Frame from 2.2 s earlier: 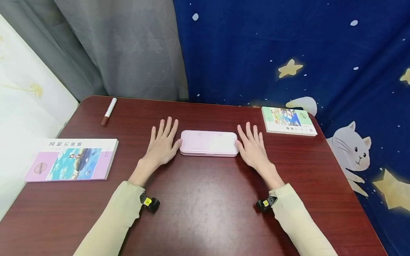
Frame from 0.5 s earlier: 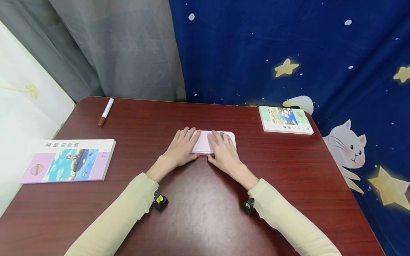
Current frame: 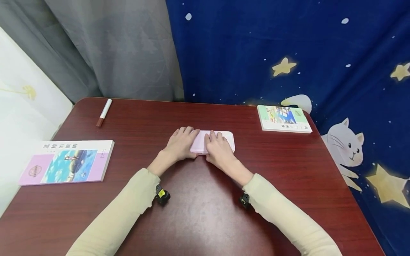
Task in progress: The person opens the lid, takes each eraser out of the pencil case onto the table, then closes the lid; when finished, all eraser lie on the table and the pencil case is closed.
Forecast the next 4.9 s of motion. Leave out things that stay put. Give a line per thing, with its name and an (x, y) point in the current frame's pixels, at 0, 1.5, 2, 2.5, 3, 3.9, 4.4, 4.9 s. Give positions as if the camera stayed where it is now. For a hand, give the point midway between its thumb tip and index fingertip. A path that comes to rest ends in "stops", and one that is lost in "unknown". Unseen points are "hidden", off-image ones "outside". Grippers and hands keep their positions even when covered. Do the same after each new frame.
pink pencil case: (202, 142) (203, 142) (203, 142) (204, 141) (205, 139) (206, 135) (205, 131) (205, 131)
left hand: (194, 142) (195, 143) (194, 142) (185, 140) (178, 136) (177, 124) stops
right hand: (204, 144) (205, 146) (210, 146) (222, 144) (224, 140) (231, 126) stops

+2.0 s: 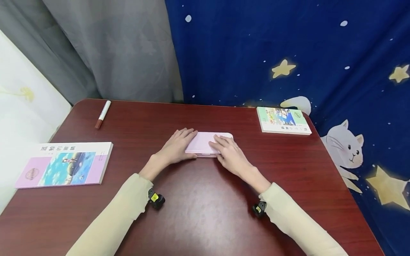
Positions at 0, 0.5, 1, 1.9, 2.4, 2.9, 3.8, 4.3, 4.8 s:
pink pencil case: (203, 144) (204, 143) (205, 141) (205, 136) (205, 133) stops
left hand: (193, 144) (184, 142) (178, 137) (176, 126) (177, 124) (177, 124) (174, 135) (175, 139) (175, 138)
right hand: (210, 148) (221, 146) (224, 142) (230, 128) stops

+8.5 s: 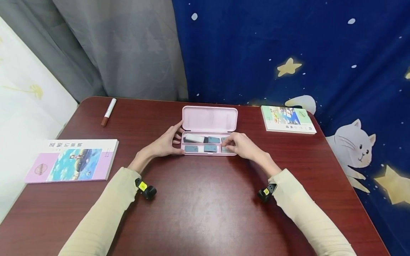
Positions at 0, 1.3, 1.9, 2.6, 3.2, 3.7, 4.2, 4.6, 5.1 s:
gray-green eraser: (227, 149) (229, 144) (238, 141) (242, 140) stops
right hand: (220, 147) (223, 140) (235, 136) (239, 137) (239, 138) (239, 137) (241, 137) (235, 135) (223, 136)

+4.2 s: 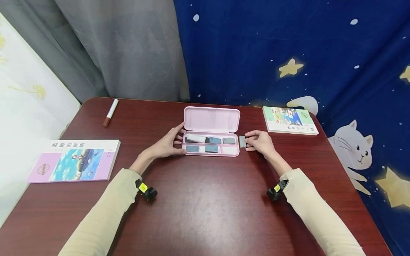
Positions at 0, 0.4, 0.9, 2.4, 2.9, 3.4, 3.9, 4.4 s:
right hand: (242, 138) (237, 135) (224, 136) (222, 135) (227, 132) (229, 132) (231, 134) (230, 136)

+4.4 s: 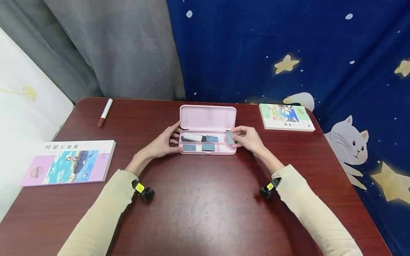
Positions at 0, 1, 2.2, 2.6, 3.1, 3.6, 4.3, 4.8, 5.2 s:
gray eraser: (230, 139) (245, 136) (246, 139) stops
right hand: (227, 135) (243, 131) (245, 136) (245, 135) (246, 135) (232, 135) (209, 135) (206, 137) (206, 137)

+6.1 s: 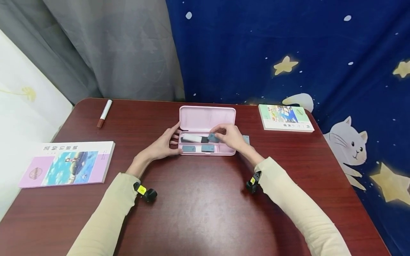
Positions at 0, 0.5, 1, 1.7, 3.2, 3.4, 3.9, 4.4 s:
blue eraser: (213, 138) (220, 136) (227, 137) (235, 139) (254, 140) stops
right hand: (209, 134) (215, 131) (224, 133) (233, 134) (253, 137) stops

